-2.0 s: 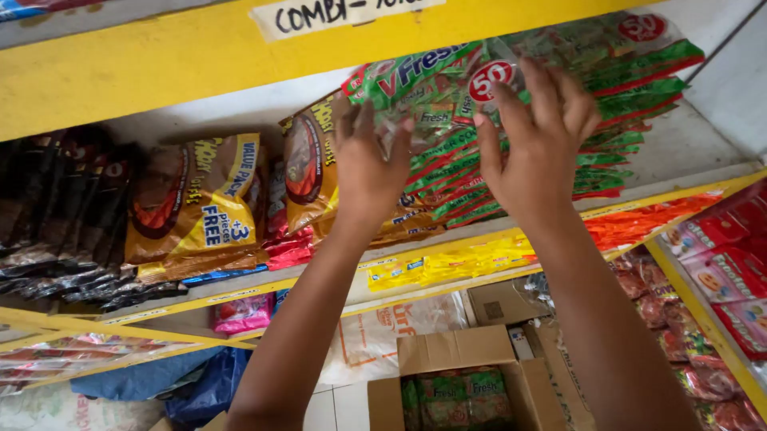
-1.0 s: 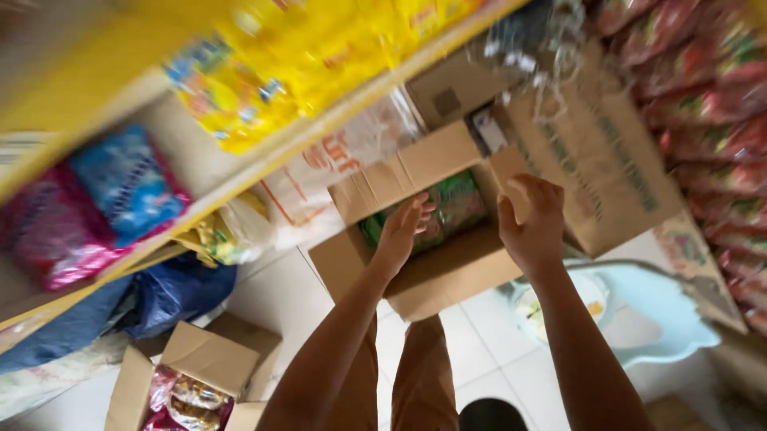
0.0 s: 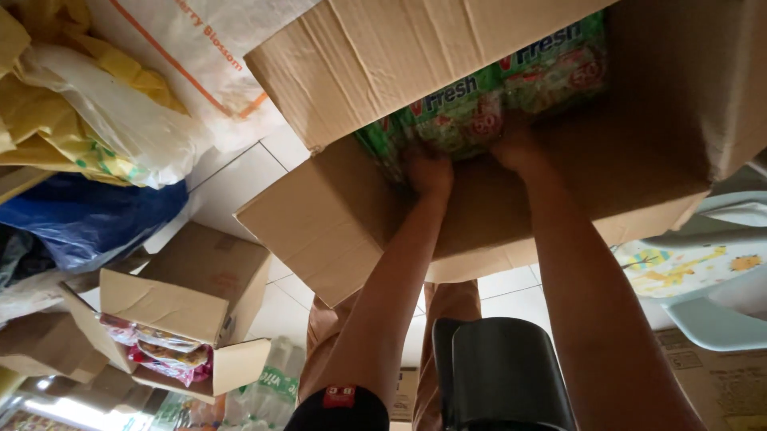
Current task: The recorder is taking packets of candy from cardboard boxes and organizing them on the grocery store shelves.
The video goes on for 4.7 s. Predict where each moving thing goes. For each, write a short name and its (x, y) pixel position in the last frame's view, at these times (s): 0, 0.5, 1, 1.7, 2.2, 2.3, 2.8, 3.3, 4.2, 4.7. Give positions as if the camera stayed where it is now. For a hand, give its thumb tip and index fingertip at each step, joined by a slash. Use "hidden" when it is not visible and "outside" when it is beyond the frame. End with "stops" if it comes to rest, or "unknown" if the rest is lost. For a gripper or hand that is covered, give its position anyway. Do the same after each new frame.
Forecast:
green VFresh candy packet: (455, 114) (486, 142) (512, 226) hidden hidden hidden hidden hidden hidden hidden
green VFresh candy packet: (554, 66) (554, 66) (554, 66) (554, 66) (554, 66) (554, 66) (554, 66) (554, 66) (554, 66) (541, 97)
left hand: (430, 143)/(417, 134) (456, 189)/(461, 185) (448, 257)/(449, 253) unknown
right hand: (485, 139)/(488, 120) (528, 186)/(527, 166) (589, 277)/(599, 251) unknown

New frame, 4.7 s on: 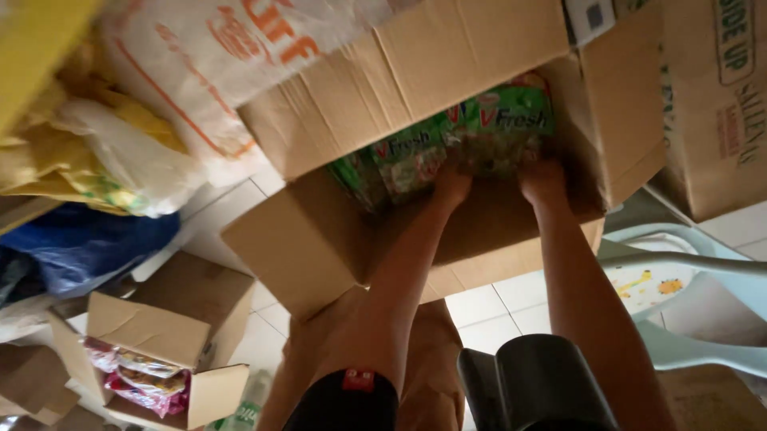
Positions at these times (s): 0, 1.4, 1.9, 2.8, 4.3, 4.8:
left hand: (472, 160)/(466, 139) outside unknown

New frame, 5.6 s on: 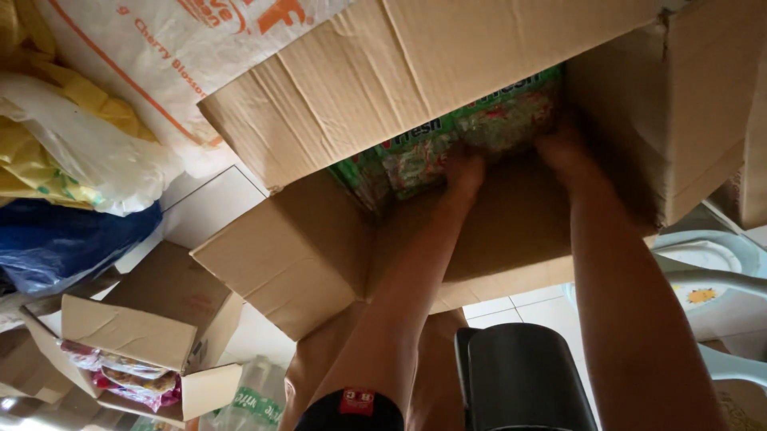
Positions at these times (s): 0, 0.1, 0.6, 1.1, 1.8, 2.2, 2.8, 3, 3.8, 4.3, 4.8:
green VFresh candy packet: (509, 110) (509, 114) (505, 211) outside hidden hidden hidden hidden hidden hidden hidden
green VFresh candy packet: hidden hidden (503, 145) (503, 145) (503, 145) (503, 145) (503, 145) (503, 145) (503, 145) (503, 145) (513, 91)
left hand: (486, 148)/(476, 147) (486, 147)/(473, 147) (462, 251)/(455, 243) outside unknown
right hand: (530, 132)/(543, 110) (534, 133)/(542, 117) (540, 258)/(547, 248) outside unknown

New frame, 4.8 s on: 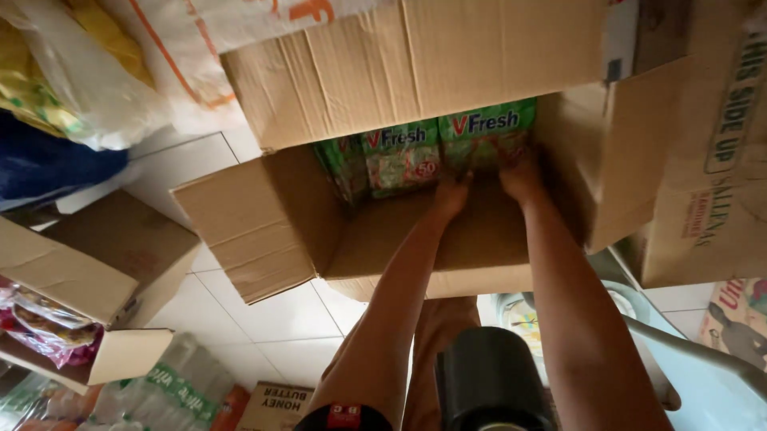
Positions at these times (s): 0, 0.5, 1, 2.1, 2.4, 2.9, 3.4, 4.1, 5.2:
green VFresh candy packet: (485, 135) (473, 147) (480, 159) outside hidden hidden hidden hidden hidden
left hand: (468, 172)/(463, 166) (461, 169)/(452, 149) (458, 191)/(449, 174) outside unknown
right hand: (496, 149)/(500, 137) (486, 151)/(494, 146) (493, 182)/(498, 182) outside unknown

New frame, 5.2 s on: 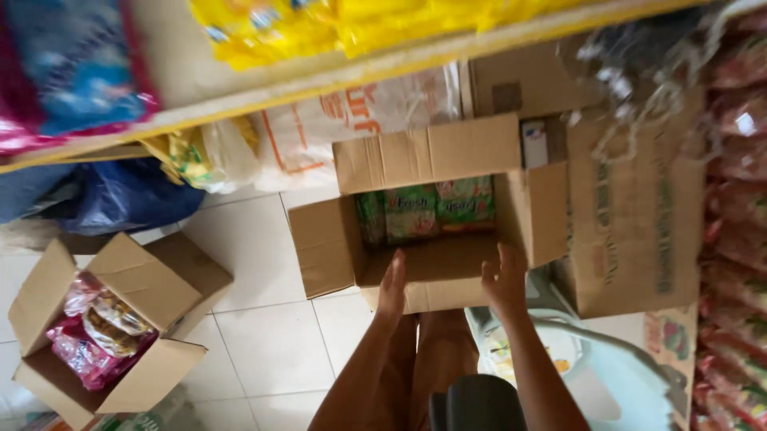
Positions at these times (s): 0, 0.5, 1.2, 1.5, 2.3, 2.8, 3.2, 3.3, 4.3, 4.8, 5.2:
green VFresh candy packet: (465, 204) (479, 180) (470, 186) (469, 214) (447, 294) hidden hidden hidden hidden hidden hidden
left hand: (396, 263)/(399, 252) (461, 208)/(461, 197) (454, 198)/(445, 196) (449, 235)/(442, 230) (389, 396)/(367, 365) unknown
right hand: (486, 261)/(500, 243) (492, 203)/(498, 193) (482, 187)/(486, 184) (487, 235)/(495, 236) (491, 416)/(535, 387) unknown

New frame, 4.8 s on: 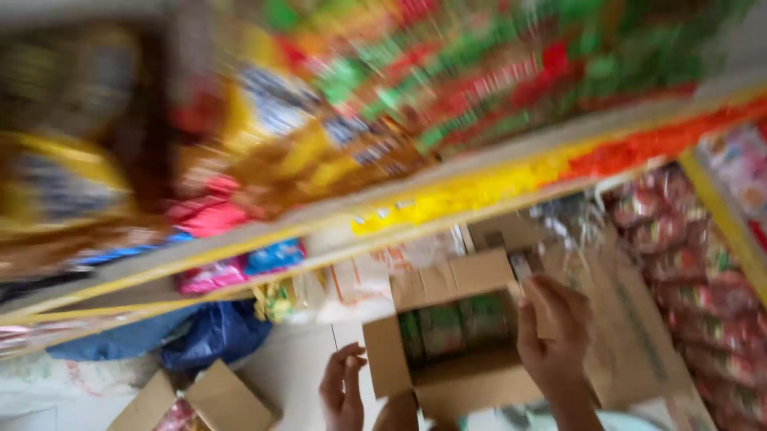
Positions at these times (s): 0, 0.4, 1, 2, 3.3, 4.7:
green VFresh candy packet: (441, 329) (441, 329) (445, 319) (454, 315) (474, 344) (236, 124)
left hand: (353, 357)/(358, 346) (413, 372)/(414, 367) (438, 340)/(435, 339) (441, 337)/(441, 335) (461, 373)/(458, 365) (210, 172)/(129, 132)
right hand: (526, 300)/(533, 280) (512, 361)/(516, 346) (466, 335)/(469, 322) (464, 315)/(462, 312) (506, 365)/(506, 358) (290, 181)/(292, 116)

